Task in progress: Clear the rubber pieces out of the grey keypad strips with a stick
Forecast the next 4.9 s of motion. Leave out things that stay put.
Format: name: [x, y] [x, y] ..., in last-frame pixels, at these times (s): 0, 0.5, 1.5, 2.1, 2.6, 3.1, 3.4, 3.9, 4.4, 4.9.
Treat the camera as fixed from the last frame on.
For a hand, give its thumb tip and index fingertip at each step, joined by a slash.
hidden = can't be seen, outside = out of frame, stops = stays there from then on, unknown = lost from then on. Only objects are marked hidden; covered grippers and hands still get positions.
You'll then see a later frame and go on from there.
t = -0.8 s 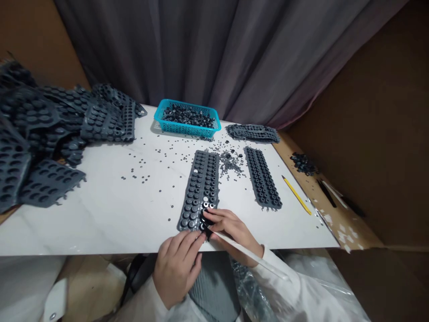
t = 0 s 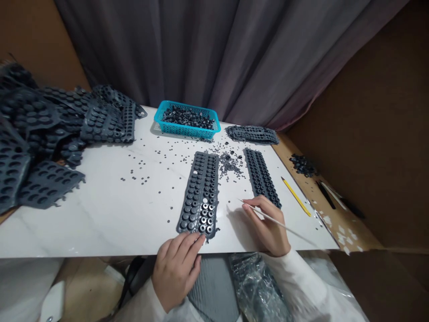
white flat stick: [276, 222] [242, 214] [238, 217] [238, 219] [240, 204] [239, 202] [238, 208] [238, 196] [239, 188] [236, 203]
right hand: [244, 206]/[242, 205] [217, 202]/[215, 201] [213, 198]/[212, 197] [211, 198]/[212, 198] [220, 185]/[217, 185] [215, 191]/[213, 190] [214, 188]/[211, 188] [216, 186]/[214, 185] [220, 175]/[217, 176] [215, 185]/[212, 185]

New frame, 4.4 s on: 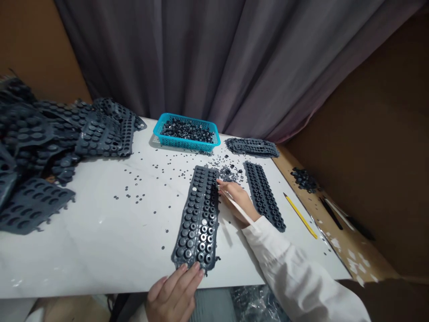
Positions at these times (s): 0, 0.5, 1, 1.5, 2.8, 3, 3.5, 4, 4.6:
white flat stick: [240, 209] [237, 226] [238, 209] [241, 205] [235, 204] [240, 193] [237, 192] [239, 188] [235, 197]
right hand: [219, 194]/[216, 195] [214, 204]/[211, 204] [217, 200]/[216, 199] [223, 187]/[219, 187] [218, 185]/[216, 187] [223, 178]/[220, 177] [217, 184]/[216, 184] [223, 175]/[221, 174] [217, 183]/[217, 183]

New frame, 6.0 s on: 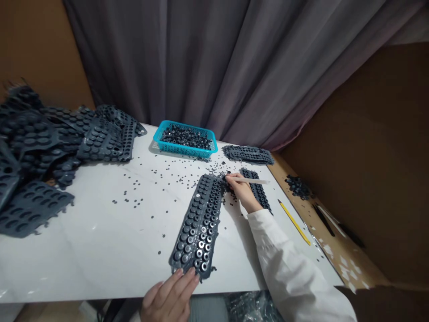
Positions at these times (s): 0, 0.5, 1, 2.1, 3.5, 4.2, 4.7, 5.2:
white flat stick: [248, 181] hidden hidden [266, 199] [223, 265] [229, 245] [229, 245] [225, 250]
grey rubber keypad strip: [200, 222] [200, 222] [200, 222] [191, 197] stops
left hand: [188, 288]/[200, 277] [190, 291]/[199, 279] [187, 288]/[197, 267] [198, 155]/[196, 149] [166, 282]/[195, 252] stops

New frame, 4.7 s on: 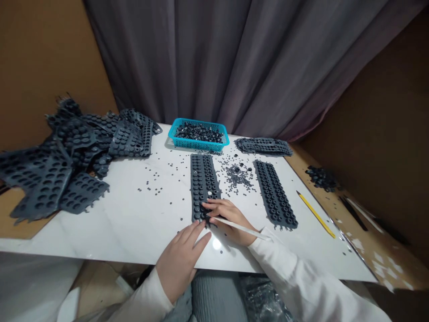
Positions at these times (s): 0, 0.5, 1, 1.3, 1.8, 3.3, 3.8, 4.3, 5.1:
white flat stick: [241, 228] [237, 232] [236, 220] [235, 221] [235, 218] [232, 197] [226, 191] [223, 199] [238, 176]
right hand: [211, 219]/[209, 218] [209, 218]/[208, 217] [214, 202]/[211, 203] [208, 211]/[207, 210] [211, 202]/[209, 202] [213, 183]/[210, 184] [206, 187]/[205, 188] [203, 188]/[202, 188] [216, 173]/[214, 175]

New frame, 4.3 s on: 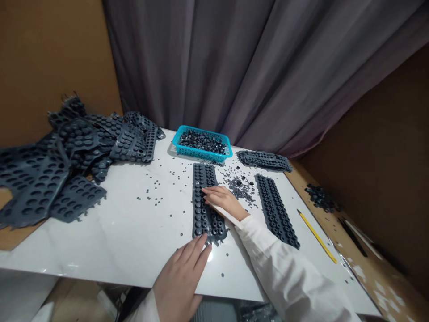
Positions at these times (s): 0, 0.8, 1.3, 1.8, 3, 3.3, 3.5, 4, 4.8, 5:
white flat stick: [226, 215] [242, 192] [228, 217] [228, 220] [228, 200] [225, 202] [226, 202] [225, 205] [224, 198] [225, 190]
left hand: [186, 286]/[212, 249] [189, 286]/[212, 246] [185, 282]/[211, 256] [185, 283]/[212, 256] [185, 287]/[212, 256] [192, 282]/[212, 255] [190, 283]/[212, 256] [183, 288]/[211, 255] [194, 281]/[212, 256] [196, 282]/[212, 256]
right hand: [206, 202]/[205, 201] [220, 187]/[218, 188] [208, 205]/[205, 203] [208, 202]/[204, 202] [211, 187]/[207, 186] [206, 194]/[204, 192] [207, 194]/[204, 192] [209, 186]/[206, 185] [207, 184]/[205, 183] [209, 179]/[206, 178]

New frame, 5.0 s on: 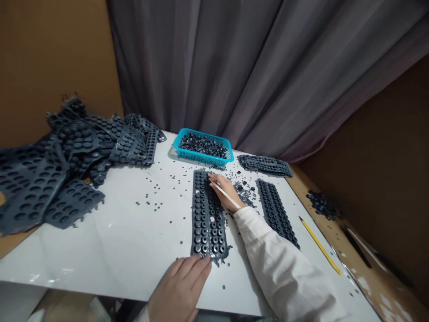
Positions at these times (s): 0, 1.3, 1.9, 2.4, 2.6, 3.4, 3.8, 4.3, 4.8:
white flat stick: [227, 196] [223, 189] [224, 185] stops
left hand: [195, 294]/[212, 266] [197, 291]/[211, 267] [208, 286]/[211, 265] [210, 288]/[211, 266] [205, 279]/[210, 265] [200, 275]/[211, 264] [200, 276]/[210, 265] [204, 276]/[210, 264] [205, 277]/[211, 264]
right hand: [210, 184]/[207, 183] [206, 184]/[205, 183] [208, 179]/[206, 178] [207, 179]/[205, 179] [207, 179]/[205, 179] [207, 179]/[205, 178] [206, 180]/[205, 180] [210, 171]/[207, 169] [207, 177]/[204, 176]

